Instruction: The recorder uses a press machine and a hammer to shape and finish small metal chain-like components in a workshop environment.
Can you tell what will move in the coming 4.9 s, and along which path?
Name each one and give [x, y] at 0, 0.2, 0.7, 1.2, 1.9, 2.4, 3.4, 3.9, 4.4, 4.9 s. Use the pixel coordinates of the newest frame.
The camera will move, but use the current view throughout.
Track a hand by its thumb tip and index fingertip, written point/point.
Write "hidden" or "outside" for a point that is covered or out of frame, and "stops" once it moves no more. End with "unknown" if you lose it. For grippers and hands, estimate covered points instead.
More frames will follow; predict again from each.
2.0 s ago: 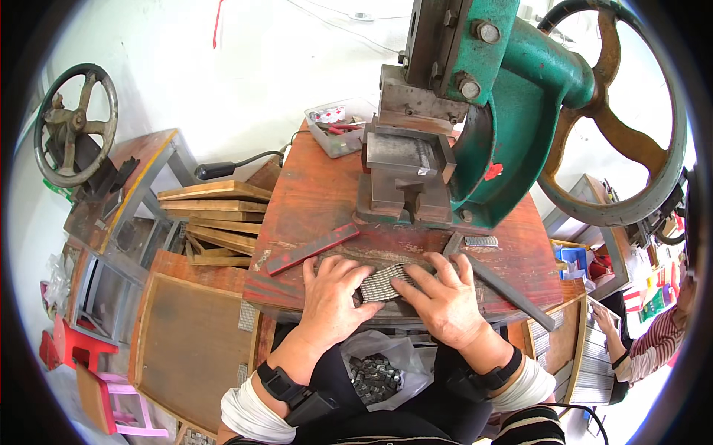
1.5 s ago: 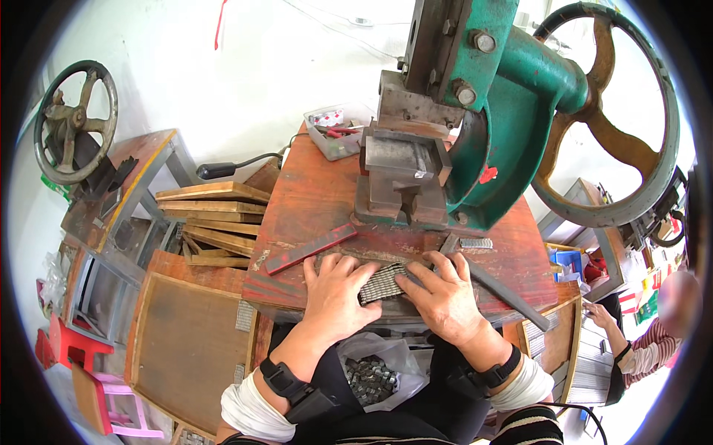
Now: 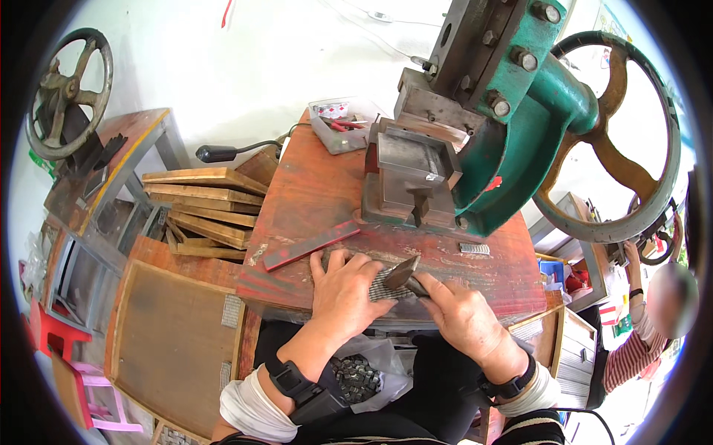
hammer with dark metal handle: [419, 287] [440, 271] [437, 272] [470, 285] [479, 279] [479, 279] [479, 279] [474, 275] [414, 274] [445, 257]
stack of metal link bands: [388, 286] [388, 286] [389, 287] [388, 286] [372, 286] [369, 286] [375, 285] [384, 285] stops
left hand: [388, 302]/[380, 268] [385, 304]/[376, 270] [386, 305]/[375, 270] [386, 306]/[376, 269] [370, 304]/[364, 271] [371, 304]/[360, 253] [371, 306]/[367, 268] [375, 307]/[372, 271] stops
right hand: [427, 303]/[422, 274] [433, 297]/[432, 261] [438, 294]/[437, 259] [457, 290]/[456, 260] [381, 325]/[367, 285] [373, 329]/[363, 277] [389, 320]/[388, 271] [463, 280]/[463, 256] [419, 291]/[416, 261] [425, 282]/[426, 249]

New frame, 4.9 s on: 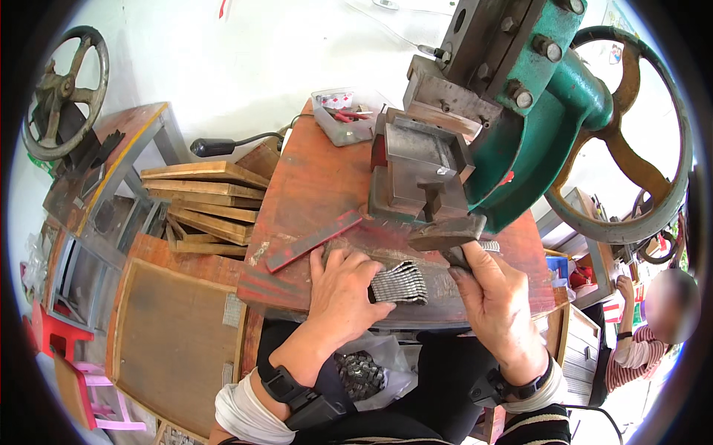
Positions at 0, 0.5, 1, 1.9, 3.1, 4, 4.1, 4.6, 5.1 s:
hammer with dark metal handle: [460, 256] [493, 278] stops
stack of metal link bands: [397, 285] [398, 284] [392, 278] [392, 276] [421, 286] [388, 275] [388, 275] [389, 278] [440, 264]
left hand: [387, 304]/[378, 270] [385, 305]/[383, 266] [381, 304]/[374, 258] [379, 300]/[372, 250] [416, 278]/[409, 243] [365, 268]/[364, 260] [364, 268]/[363, 260] [377, 257]/[371, 247] [446, 269]/[440, 244]
right hand: [438, 281]/[440, 247] [473, 284]/[468, 259] [409, 290]/[405, 270] [421, 261]/[423, 250] [471, 267]/[463, 239] [406, 264]/[402, 247] [404, 265]/[401, 247] [402, 257]/[401, 244] [479, 261]/[474, 230]

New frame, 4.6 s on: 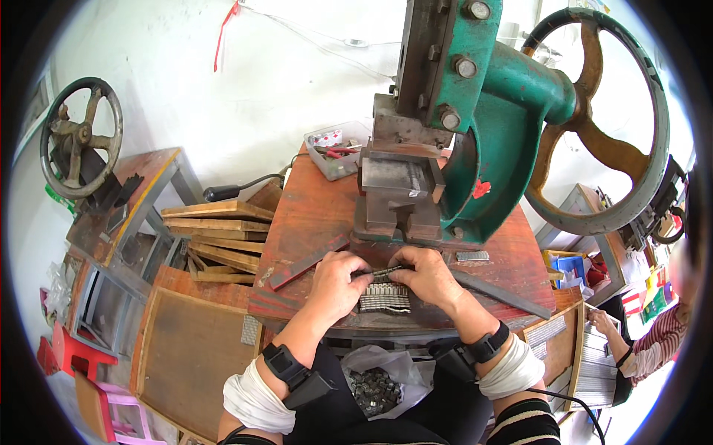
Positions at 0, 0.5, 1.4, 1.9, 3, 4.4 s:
stack of metal link bands: [384, 295] [422, 278] [384, 293] [382, 296] [393, 298] [389, 296]
left hand: [369, 276]/[363, 268] [418, 281]/[414, 259] [377, 367]/[373, 357] [373, 313]/[370, 292] [389, 315]/[385, 297] [399, 309]/[380, 285]
right hand: [393, 275]/[392, 264] [451, 271]/[448, 243] [410, 370]/[407, 358] [398, 315]/[396, 288] [411, 312]/[408, 294] [444, 353]/[448, 343]

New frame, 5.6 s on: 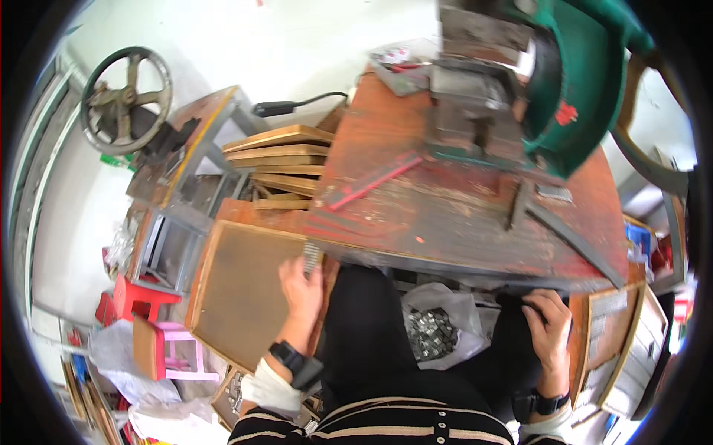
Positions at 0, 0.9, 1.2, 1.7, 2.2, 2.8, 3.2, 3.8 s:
flat red and grey bar: [373, 181] [373, 181] [373, 181] [373, 181] [373, 181] hidden hidden [406, 106]
stack of metal link bands: [312, 256] [307, 252] [305, 251] [300, 207] [468, 217] [477, 105] [472, 72] [475, 77]
left hand: [320, 264]/[306, 258] [315, 262]/[306, 254] [308, 264]/[299, 257] [308, 227]/[309, 210] [446, 243]/[449, 211] [461, 128]/[448, 87] [463, 87]/[452, 57] [396, 126]/[375, 108]
right hand: [526, 310]/[527, 300] [490, 306]/[489, 294] [494, 313]/[493, 300] [547, 254]/[549, 242] [472, 238]/[469, 196] [499, 141]/[507, 100] [494, 95]/[505, 85] [511, 97]/[508, 90]

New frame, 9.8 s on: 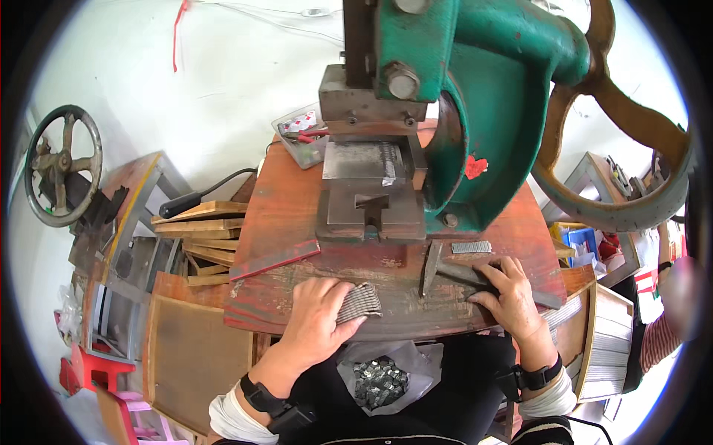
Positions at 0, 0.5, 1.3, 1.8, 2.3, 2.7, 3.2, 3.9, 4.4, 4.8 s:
hammer with dark metal handle: [468, 276] [455, 279] [399, 294] [408, 289] [403, 304] [407, 302] [410, 307] [461, 293] [468, 292] [468, 292]
left hand: [358, 320]/[350, 287] [378, 325]/[366, 292] stops
right hand: [475, 295]/[481, 265] [466, 294]/[460, 266] [423, 311]/[413, 279] [426, 310]/[418, 278] [427, 322]/[419, 289] [428, 325]/[418, 288] [427, 332]/[418, 293] [450, 303]/[436, 278] [405, 328]/[386, 308] [405, 330]/[381, 312]

